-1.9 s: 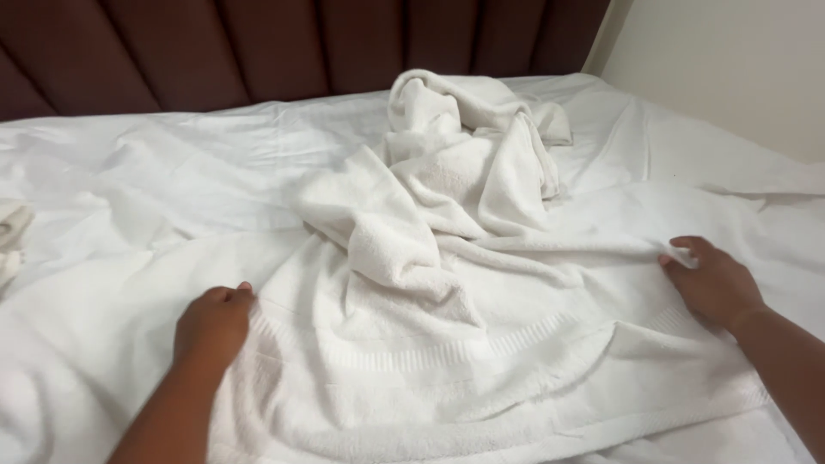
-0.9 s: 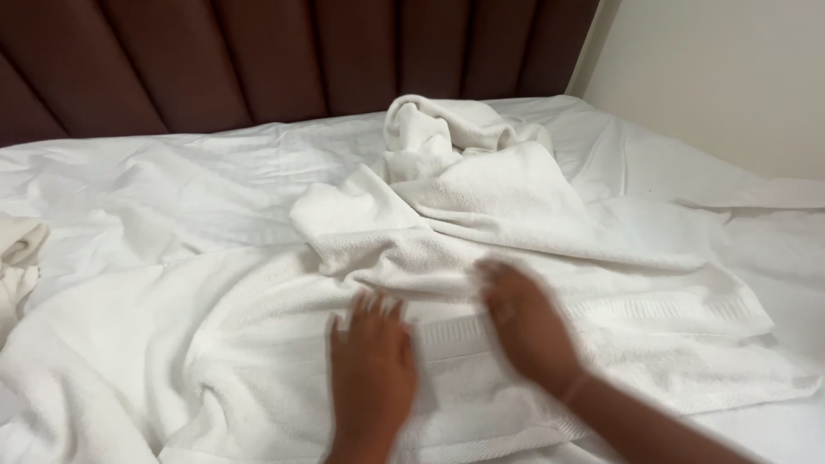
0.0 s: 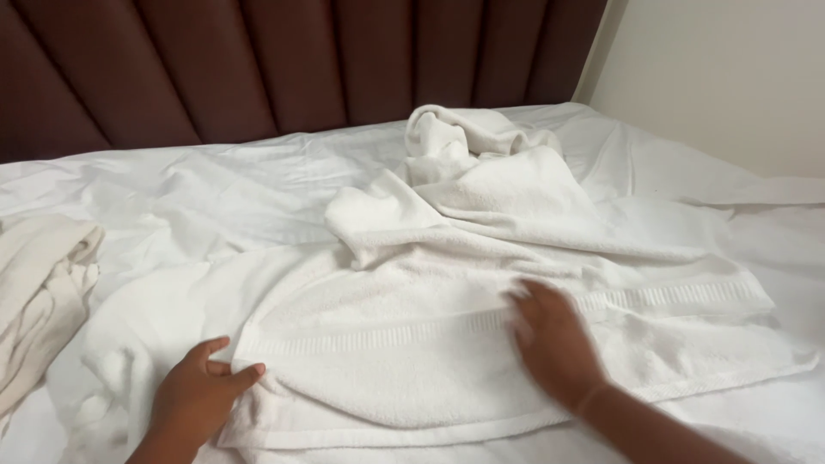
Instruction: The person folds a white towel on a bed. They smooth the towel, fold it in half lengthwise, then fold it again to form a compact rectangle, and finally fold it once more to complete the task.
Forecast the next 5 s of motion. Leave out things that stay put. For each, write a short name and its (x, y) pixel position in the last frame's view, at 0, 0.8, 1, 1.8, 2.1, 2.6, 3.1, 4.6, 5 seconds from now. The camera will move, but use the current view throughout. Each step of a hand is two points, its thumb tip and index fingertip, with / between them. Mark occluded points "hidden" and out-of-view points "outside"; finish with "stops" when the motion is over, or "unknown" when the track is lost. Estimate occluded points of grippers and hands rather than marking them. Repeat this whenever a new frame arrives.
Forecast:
white terry towel: (483, 268) (479, 266) (481, 265) (479, 265) (479, 260) (475, 265) (468, 263) stops
left hand: (265, 365)/(225, 338) (319, 391)/(300, 342) (384, 364)/(375, 321) (457, 355)/(452, 318) (488, 358)/(472, 321) (495, 367)/(468, 325) (585, 427)/(580, 385) (387, 329)/(355, 291) (340, 307)/(315, 281)
right hand: (503, 329)/(502, 298) (423, 459)/(398, 423) (412, 401)/(401, 361) (502, 348)/(502, 309) (515, 342)/(510, 303) (711, 324)/(741, 291) (754, 326)/(749, 296) (641, 303)/(643, 273) (538, 303)/(532, 273)

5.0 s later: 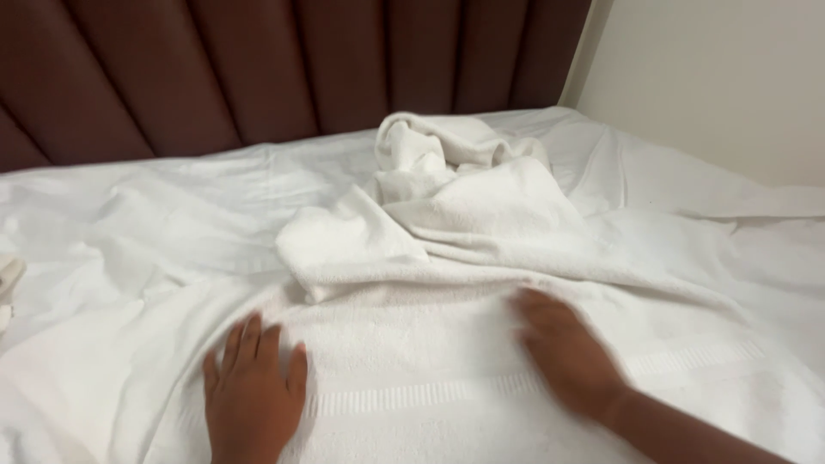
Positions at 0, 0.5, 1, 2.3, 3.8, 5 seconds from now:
white terry towel: (445, 286) (429, 280) (438, 271) (450, 234) (440, 257) (431, 267)
left hand: (301, 347)/(273, 318) (298, 350)/(274, 307) (241, 344)/(218, 325) (246, 258)/(220, 239) (309, 307)/(286, 272) (295, 342)/(263, 304)
right hand: (523, 334)/(515, 300) (360, 337)/(367, 299) (580, 296)/(577, 268) (649, 177)/(662, 165) (548, 272)/(553, 241) (564, 323)/(559, 287)

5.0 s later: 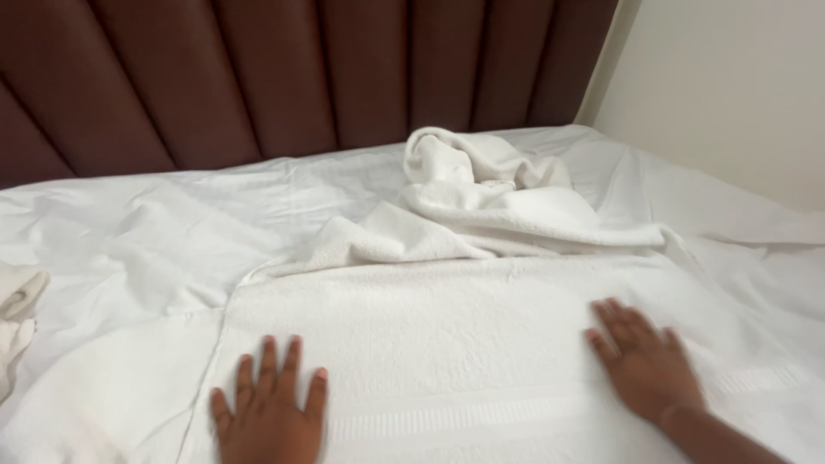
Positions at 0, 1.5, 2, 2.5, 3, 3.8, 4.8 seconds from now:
white terry towel: (458, 290) (472, 291) (467, 290) (464, 307) (480, 296) (535, 360) (499, 311)
left hand: (321, 365)/(289, 325) (411, 442)/(359, 380) outside/(417, 439) outside/(354, 454) outside/(419, 410) outside (361, 354)/(361, 330)
right hand: (595, 350)/(589, 312) (572, 407)/(574, 359) outside/(510, 441) outside/(620, 430) (643, 444)/(595, 403) outside (632, 331)/(613, 327)

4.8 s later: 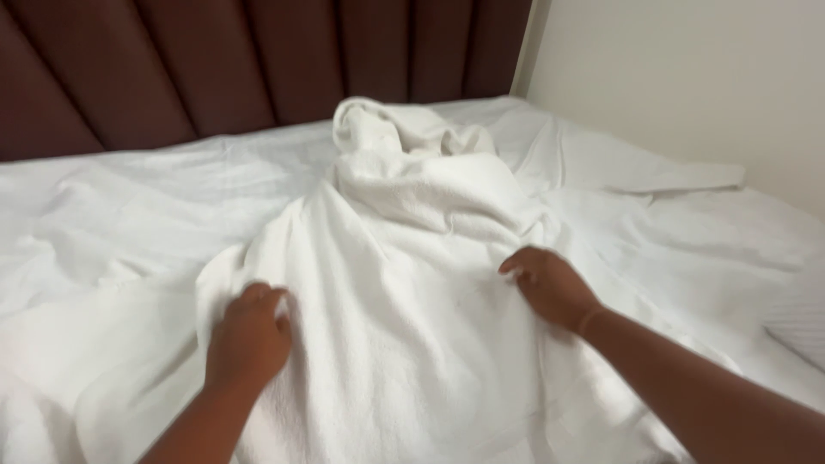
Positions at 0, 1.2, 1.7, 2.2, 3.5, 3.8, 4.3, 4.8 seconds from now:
left hand: (282, 313)/(282, 293) (182, 298)/(161, 309) (195, 277)/(173, 299) (202, 268)/(180, 286) (232, 230)/(208, 245) (275, 235)/(243, 248) (188, 292)/(160, 315) (302, 253)/(267, 269)
right hand: (518, 272)/(505, 271) (629, 253)/(608, 244) (556, 224)/(566, 219) (553, 220)/(580, 213) (585, 206)/(590, 211) (552, 192)/(552, 191) (615, 238)/(604, 235) (544, 197)/(562, 202)

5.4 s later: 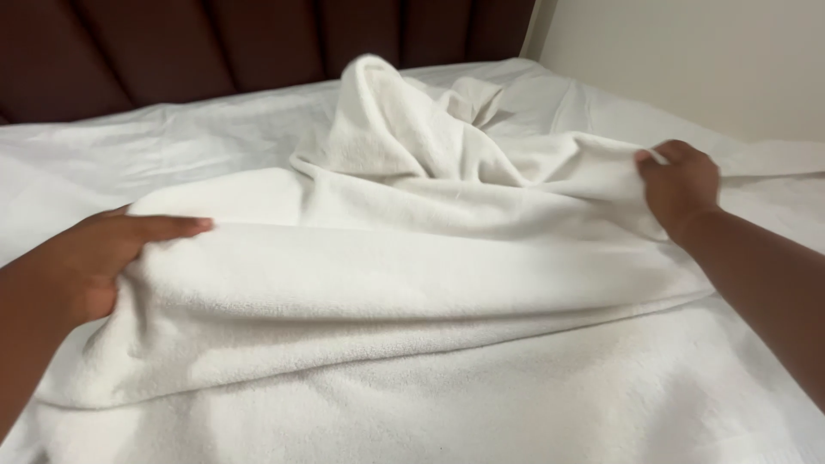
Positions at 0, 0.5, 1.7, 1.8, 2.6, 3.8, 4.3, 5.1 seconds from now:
white terry towel: (419, 264) (433, 307) (456, 364) (441, 361) (442, 348) (428, 385) (433, 376) (435, 390)
left hand: (211, 230)/(183, 237) (91, 280)/(124, 320) (126, 374)/(109, 375) (53, 394)/(35, 401) (90, 394)/(111, 383) (53, 372)/(71, 382) outside/(96, 424) (78, 377)/(104, 380)
right hand: (637, 159)/(645, 164) (694, 223)/(705, 229) (778, 266)/(770, 265) (796, 260)/(789, 256) (749, 310)/(731, 298) (762, 278)/(768, 276) (755, 344)/(738, 310) (748, 295)/(724, 304)

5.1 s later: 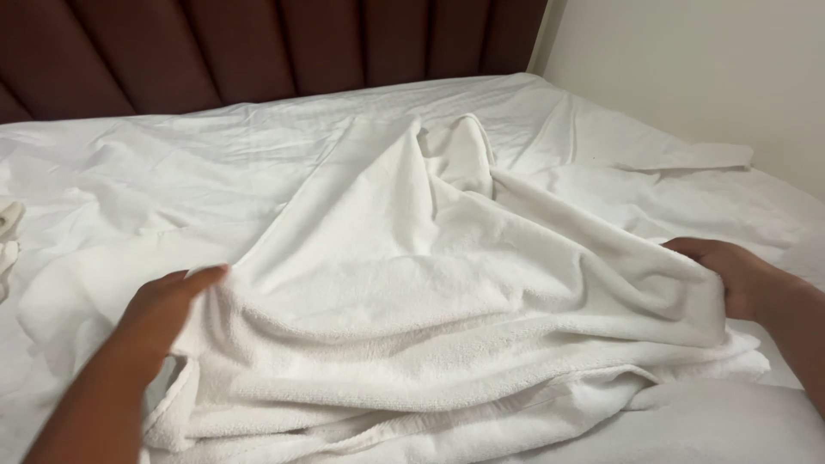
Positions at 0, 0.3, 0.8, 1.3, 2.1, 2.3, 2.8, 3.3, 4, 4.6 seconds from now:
left hand: (217, 270)/(220, 283) (196, 264)/(174, 279) (178, 292)/(170, 304) (174, 293)/(166, 307) (173, 264)/(161, 273) (196, 274)/(170, 266) (263, 284)/(231, 250) (186, 281)/(175, 263) (244, 305)/(219, 325) (153, 268)/(142, 269)
right hand: (668, 238)/(655, 248) (626, 248)/(613, 240) (682, 217)/(682, 213) (710, 231)/(702, 189) (730, 214)/(730, 204) (696, 232)/(684, 239) (627, 249)/(648, 237) (695, 238)/(670, 216) (662, 218)/(696, 220) (702, 206)/(714, 178)

